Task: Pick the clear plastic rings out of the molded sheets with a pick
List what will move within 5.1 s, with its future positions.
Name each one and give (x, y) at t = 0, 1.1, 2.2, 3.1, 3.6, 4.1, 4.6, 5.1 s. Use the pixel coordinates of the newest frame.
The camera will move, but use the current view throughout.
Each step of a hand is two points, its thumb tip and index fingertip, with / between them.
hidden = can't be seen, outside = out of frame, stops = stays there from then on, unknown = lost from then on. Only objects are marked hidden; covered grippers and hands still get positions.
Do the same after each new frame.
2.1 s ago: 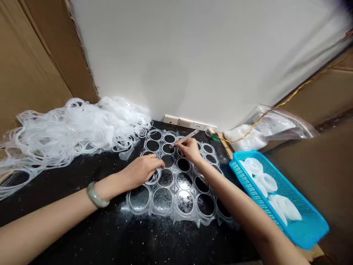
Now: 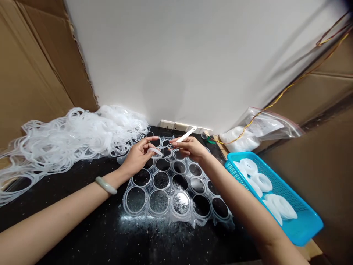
flat metal pick: (185, 136) (179, 151) (176, 154) (174, 136) (173, 137) (166, 140) (199, 129) (194, 201)
bunch of clear plastic rings: (155, 152) (153, 159) (154, 159) (148, 151) (149, 152) (151, 154) (152, 153) (159, 241)
left hand: (157, 150)/(158, 139) (158, 152)/(158, 148) (158, 150)/(161, 147) (149, 148)/(157, 145) (154, 153)/(163, 152) (153, 151)/(162, 151) (155, 150)/(162, 149) (170, 231)/(178, 232)
right hand: (174, 145)/(171, 143) (172, 162)/(170, 162) (167, 166)/(165, 166) (164, 143)/(164, 143) (163, 143)/(163, 143) (165, 140)/(164, 142) (189, 134)/(187, 135) (181, 209)/(180, 209)

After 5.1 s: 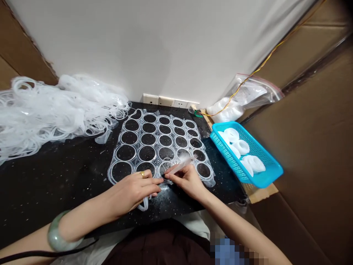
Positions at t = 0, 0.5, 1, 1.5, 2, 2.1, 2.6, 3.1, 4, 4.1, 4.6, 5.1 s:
flat metal pick: (178, 167) (179, 168) (183, 161) (187, 139) (185, 146) (196, 148) (219, 175) (206, 147) (175, 136) (174, 138) (178, 121) (193, 107)
bunch of clear plastic rings: (145, 202) (145, 205) (144, 206) (145, 195) (154, 172) (153, 169) (150, 174) (157, 164) (155, 160) (155, 160) (153, 161) (155, 152)
left hand: (154, 194)/(162, 193) (156, 194)/(162, 194) (153, 194)/(160, 195) (153, 184)/(160, 189) (160, 163)/(168, 157) (157, 160)/(164, 162) (155, 170)/(163, 171) (160, 161)/(167, 160) (157, 156)/(165, 154) (157, 156)/(165, 154) (155, 157)/(165, 154) (158, 145)/(164, 149)
right hand: (165, 176)/(164, 176) (166, 176)/(163, 178) (177, 153)/(172, 151) (173, 144)/(172, 145) (168, 159)/(165, 159) (177, 158)/(175, 159) (205, 182)/(204, 187) (189, 152)/(188, 153) (165, 143)/(164, 145) (165, 143)/(164, 145) (174, 121)/(171, 122) (183, 108)/(182, 109)

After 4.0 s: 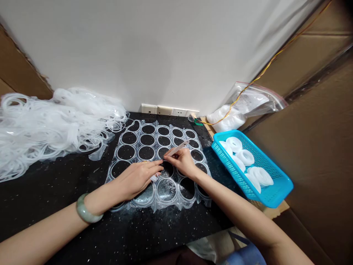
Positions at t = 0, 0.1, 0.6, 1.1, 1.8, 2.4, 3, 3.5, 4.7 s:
flat metal pick: (176, 149) (174, 152) (178, 132) (194, 117) (173, 134) (167, 143) (176, 121) (173, 124) (195, 99)
bunch of clear plastic rings: (154, 177) (155, 177) (152, 178) (154, 169) (155, 164) (154, 163) (155, 155) (156, 153) (154, 150)
left hand: (156, 173)/(165, 170) (156, 173)/(165, 169) (155, 174)/(165, 170) (158, 161)/(164, 165) (155, 156)/(162, 159) (155, 156)/(162, 159) (156, 147)/(163, 148) (157, 144)/(165, 145) (158, 141)/(163, 144)
right hand: (165, 157)/(164, 159) (165, 158)/(164, 160) (175, 132)/(171, 133) (184, 119)/(182, 119) (162, 142)/(162, 144) (167, 141)/(163, 142) (167, 126)/(167, 127) (162, 131)/(162, 132) (188, 100)/(186, 102)

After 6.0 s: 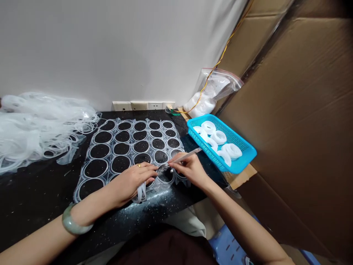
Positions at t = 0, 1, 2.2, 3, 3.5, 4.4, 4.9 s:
flat metal pick: (183, 158) (172, 156) (186, 118) (167, 140) (166, 142) (164, 132) (163, 128)
bunch of clear plastic rings: (141, 192) (141, 196) (136, 193) (144, 180) (145, 180) (141, 177) (141, 162)
left hand: (153, 179)/(159, 178) (153, 181)/(158, 179) (150, 178)/(157, 182) (150, 164)/(157, 164) (150, 164)/(158, 163) (148, 162)/(155, 164) (146, 150)/(155, 150)
right hand: (170, 165)/(169, 166) (159, 163)/(158, 165) (174, 121)/(173, 122) (155, 149)/(156, 150) (156, 150)/(155, 151) unknown

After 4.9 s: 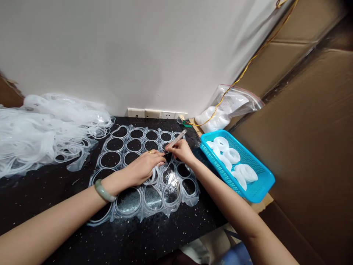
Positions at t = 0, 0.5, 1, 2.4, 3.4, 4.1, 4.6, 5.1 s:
flat metal pick: (176, 140) (175, 141) (169, 143) (173, 129) (167, 134) (197, 102) (204, 152) (217, 176)
bunch of clear plastic rings: (153, 176) (154, 176) (154, 175) (153, 153) (154, 155) (153, 155) (155, 158) (176, 197)
left hand: (159, 163)/(168, 164) (159, 164)/(168, 163) (163, 162)/(168, 165) (158, 146)/(163, 148) (158, 147)/(165, 150) (152, 148)/(163, 148) (160, 152)/(166, 153) (186, 187)/(191, 187)
right hand: (165, 149)/(165, 150) (165, 149)/(164, 150) (170, 142)/(168, 143) (164, 138)/(164, 139) (163, 138)/(163, 139) (193, 105)/(190, 107) (193, 157)/(191, 159) (200, 187)/(195, 186)

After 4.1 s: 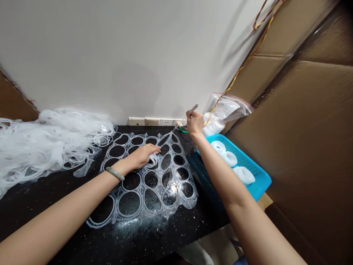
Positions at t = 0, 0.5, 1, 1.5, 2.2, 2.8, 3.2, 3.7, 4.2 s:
flat metal pick: (192, 110) (200, 155) (211, 177) (211, 187) (202, 188) (203, 184) (237, 159) (202, 173) (198, 177)
bunch of clear plastic rings: (153, 160) (154, 163) (173, 199) (172, 224) (172, 227) (172, 229) (170, 234) (170, 234) (172, 221)
left hand: (151, 153)/(162, 153) (159, 157)/(165, 157) (183, 189)/(188, 188) (181, 217)/(188, 217) (180, 218)/(187, 216) (176, 218)/(186, 220) (175, 223)/(185, 226) (179, 218)/(186, 220) (173, 204)/(183, 205)
right hand: (189, 112)/(186, 114) (189, 161)/(188, 163) (195, 188)/(191, 187) (200, 196)/(199, 199) (189, 196)/(187, 198) (199, 180)/(192, 179) (223, 153)/(218, 152) (192, 177)/(189, 178) (185, 184)/(184, 185)

